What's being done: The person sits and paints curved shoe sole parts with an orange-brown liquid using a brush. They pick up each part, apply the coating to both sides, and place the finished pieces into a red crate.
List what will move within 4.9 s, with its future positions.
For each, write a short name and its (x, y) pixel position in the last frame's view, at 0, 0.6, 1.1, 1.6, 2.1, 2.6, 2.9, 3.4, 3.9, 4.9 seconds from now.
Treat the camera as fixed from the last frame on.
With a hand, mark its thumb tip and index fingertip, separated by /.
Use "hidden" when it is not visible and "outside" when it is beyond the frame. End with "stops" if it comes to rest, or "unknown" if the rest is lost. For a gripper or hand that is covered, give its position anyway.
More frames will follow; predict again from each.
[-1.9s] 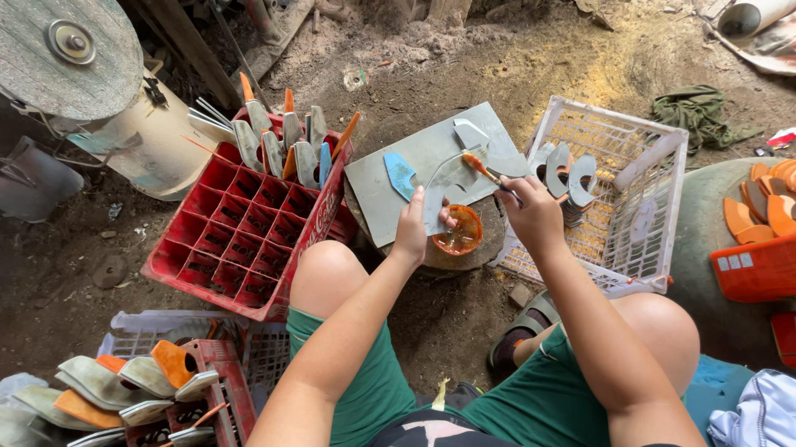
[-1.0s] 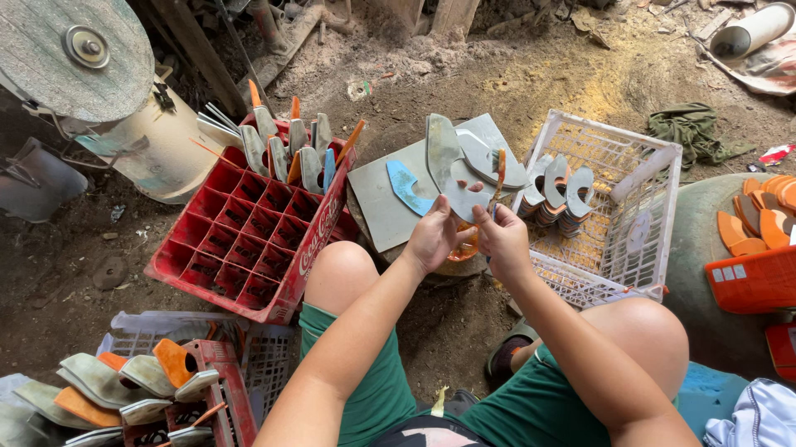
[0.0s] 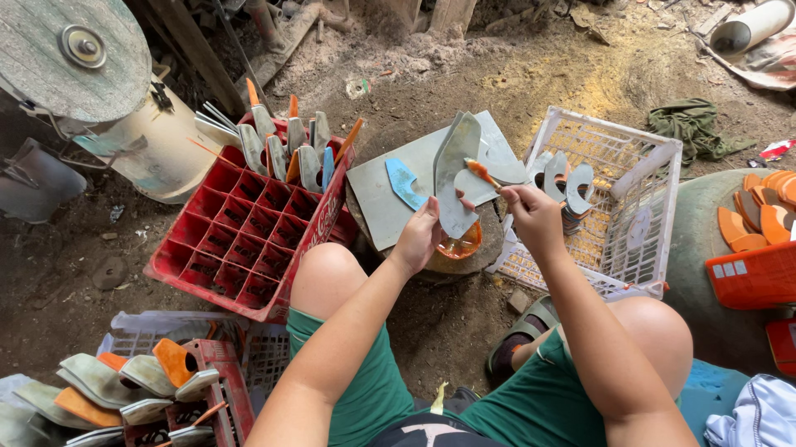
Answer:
gray curved sole piece: (450, 174) (461, 179) (486, 237) (458, 204) (444, 209) (443, 211) (434, 205) (427, 215) (429, 219) (438, 195)
orange-stained brush with blue handle: (493, 181) (522, 173) (527, 201) (524, 194) (470, 230) (487, 229) (488, 219) (478, 215) (489, 204) (509, 209)
small orange cup: (460, 241) (460, 241) (460, 241) (460, 241) (460, 241) (460, 241) (460, 241) (443, 235) (447, 228) (477, 228)
left hand: (428, 196)/(458, 195) (447, 198)/(484, 207) (452, 246)/(481, 209) (428, 235)/(432, 207) (427, 243)/(423, 219) (429, 245)/(423, 221) (431, 242)/(420, 217) (428, 246)/(414, 223) (428, 252)/(416, 228) (431, 235)/(421, 208)
right hand: (508, 192)/(506, 192) (499, 195)/(494, 201) (526, 229)/(527, 231) (528, 212)/(532, 220) (478, 237)/(479, 232) (498, 240)/(504, 235) (502, 236)/(505, 228) (459, 240)/(476, 236) (474, 230)/(487, 225) (505, 228)/(508, 221)

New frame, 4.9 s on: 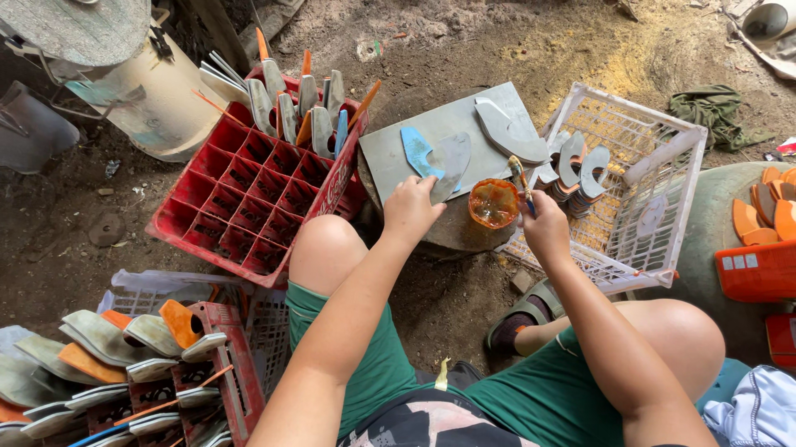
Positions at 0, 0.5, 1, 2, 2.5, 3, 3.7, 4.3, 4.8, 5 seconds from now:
gray curved sole piece: (453, 168) (461, 167) (471, 170) (483, 193) (478, 187) (477, 186) (472, 187) (483, 193) (460, 173) (455, 160)
orange-stained brush with blue handle: (525, 186) (520, 187) (506, 185) (506, 186) (517, 182) (513, 192) (525, 181) (520, 178) (519, 196) (507, 198)
left hand: (443, 209)/(434, 180) (448, 207)/(441, 178) (448, 208)/(449, 178) (444, 218)/(461, 191) (442, 215)/(453, 188) (442, 215)/(453, 188) (439, 219)/(447, 195) (441, 218)/(455, 193) (437, 209)/(440, 179) (442, 202)/(437, 170)

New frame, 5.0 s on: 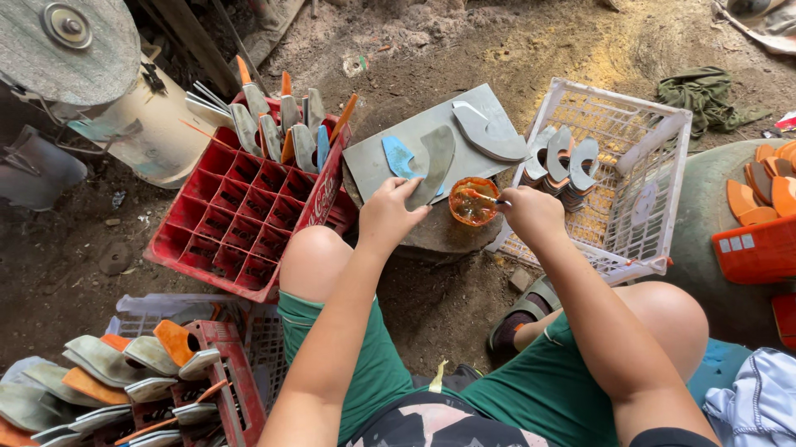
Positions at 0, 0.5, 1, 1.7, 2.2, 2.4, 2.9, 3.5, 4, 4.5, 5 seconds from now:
gray curved sole piece: (435, 168) (465, 115) (443, 199) (432, 199) (409, 202) (398, 204) (431, 217) (444, 194) (439, 189) (441, 194) (428, 190)
orange-stained brush with blue handle: (493, 200) (492, 199) (489, 209) (508, 177) (474, 198) (478, 191) (478, 199) (484, 180) (477, 186) (472, 186) (497, 168)
left hand: (426, 210)/(418, 178) (444, 181)/(436, 140) (456, 227)/(441, 209) (447, 228)/(429, 209) (427, 221)/(415, 205) (406, 213)/(407, 203) (412, 223)/(442, 218) (428, 193)/(455, 201) (422, 192)/(450, 192) (429, 201)/(454, 201) (408, 198)/(440, 191)
right hand: (498, 208)/(502, 204) (508, 208)/(506, 207) (504, 218)/(501, 212) (525, 190)/(518, 195) (482, 200)/(471, 202) (486, 198)/(478, 197) (483, 214)/(485, 205) (482, 198)/(486, 193) (490, 196)/(493, 187) (481, 195)/(483, 190) (497, 188)/(500, 180)

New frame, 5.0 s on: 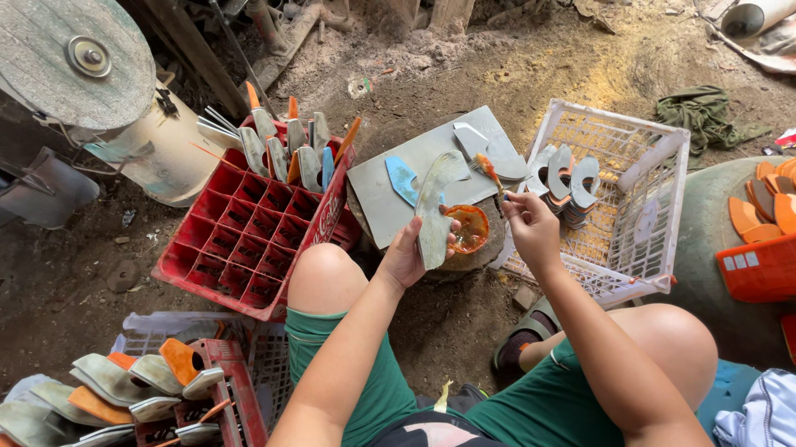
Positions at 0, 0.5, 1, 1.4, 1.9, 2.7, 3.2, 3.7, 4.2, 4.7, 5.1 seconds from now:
orange-stained brush with blue handle: (500, 186) (479, 204) (501, 190) (470, 214) (490, 200) (503, 193) (482, 203) (499, 197) (496, 195) (516, 187) (510, 187)
left hand: (412, 216)/(443, 209) (414, 218)/(445, 213) (423, 227)/(452, 225) (419, 221)/(450, 223) (417, 218)/(446, 219) (421, 223)/(452, 222) (417, 219)/(448, 222) (413, 217)/(445, 216) (409, 219)/(442, 215) (411, 222)/(443, 221) (417, 226)/(449, 227)
right hand: (500, 207)/(502, 199) (487, 217)/(493, 211) (500, 206)/(504, 198) (486, 225)/(486, 216) (489, 218)/(494, 210) (503, 207)/(508, 198) (496, 215)/(494, 205) (508, 209)/(509, 204) (506, 213)/(505, 209) (518, 203)/(517, 197) (512, 200)/(514, 197)

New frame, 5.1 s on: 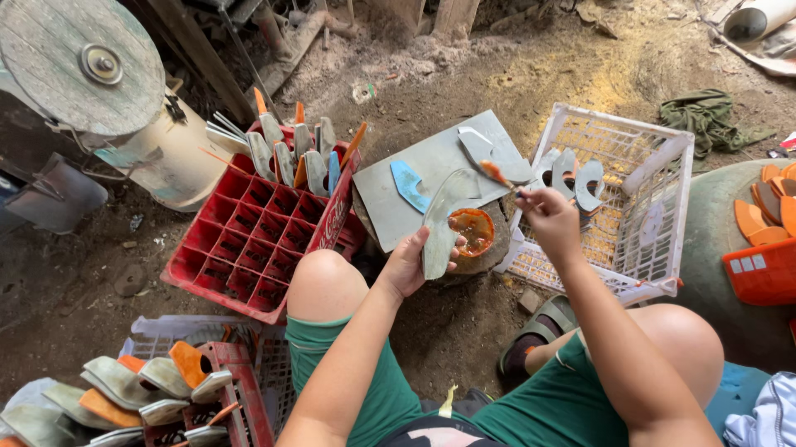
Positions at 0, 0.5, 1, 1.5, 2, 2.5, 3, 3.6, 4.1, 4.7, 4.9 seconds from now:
gray curved sole piece: (440, 219) (442, 222) (442, 214) (435, 213) (386, 186) (257, 184) (216, 174) (221, 179) (214, 169) stops
orange-stained brush with blue handle: (512, 187) (484, 202) (463, 222) (483, 208) (487, 223) (486, 230) (492, 233) (506, 237) stops
left hand: (420, 226)/(451, 228) (428, 228)/(456, 232) (424, 223)/(451, 227) (418, 223)/(447, 221) (380, 216)/(393, 207) (219, 209)/(239, 175) (186, 172)/(187, 164) (198, 181)/(203, 162) (199, 180)/(182, 117) (200, 179)/(163, 128) (203, 182)/(166, 132)
right hand: (514, 201)/(516, 197) (497, 214)/(496, 209) (480, 234)/(480, 223) (487, 224)/(487, 217) (499, 233)/(505, 226) (492, 236)/(504, 213) (484, 216)/(500, 194) (479, 193)/(485, 178) (471, 198)/(474, 184) (413, 173)/(415, 166) (296, 154)/(294, 146)

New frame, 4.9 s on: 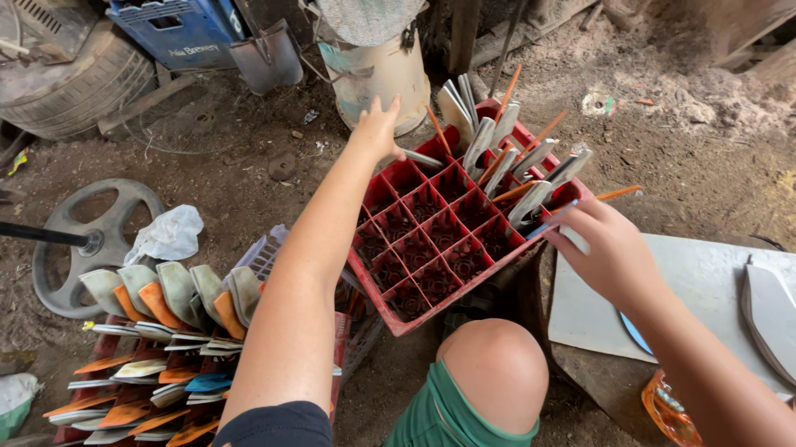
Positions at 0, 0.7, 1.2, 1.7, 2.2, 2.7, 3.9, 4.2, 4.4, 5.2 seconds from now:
gray curved sole piece: (418, 156) (400, 151) (405, 138) (430, 130) (431, 128) (434, 131) (494, 207) stops
orange-stained brush with blue handle: (674, 404) (674, 404) (674, 404) (674, 404) (674, 404) (674, 404) (674, 404) (670, 392) (664, 386) (684, 391)
blue curved sole piece: (634, 334) (634, 334) (634, 334) (634, 334) (634, 334) (634, 334) (680, 321) (622, 311) (631, 340) (654, 340)
left hand: (402, 162)/(399, 93) (405, 158)/(398, 92) (402, 129)/(393, 114) (433, 111)/(428, 100) (433, 109)/(427, 98) (424, 99)/(420, 91) (706, 431)/(688, 395) (653, 399)/(644, 378) (671, 427)/(661, 404) (691, 444)/(681, 398)
right hand: (552, 238)/(556, 227) (404, 158)/(413, 154) (421, 153)/(426, 148) (439, 143)/(446, 142) (446, 154)/(452, 151) (490, 198)/(496, 192) outside/(789, 435) outside outside outside

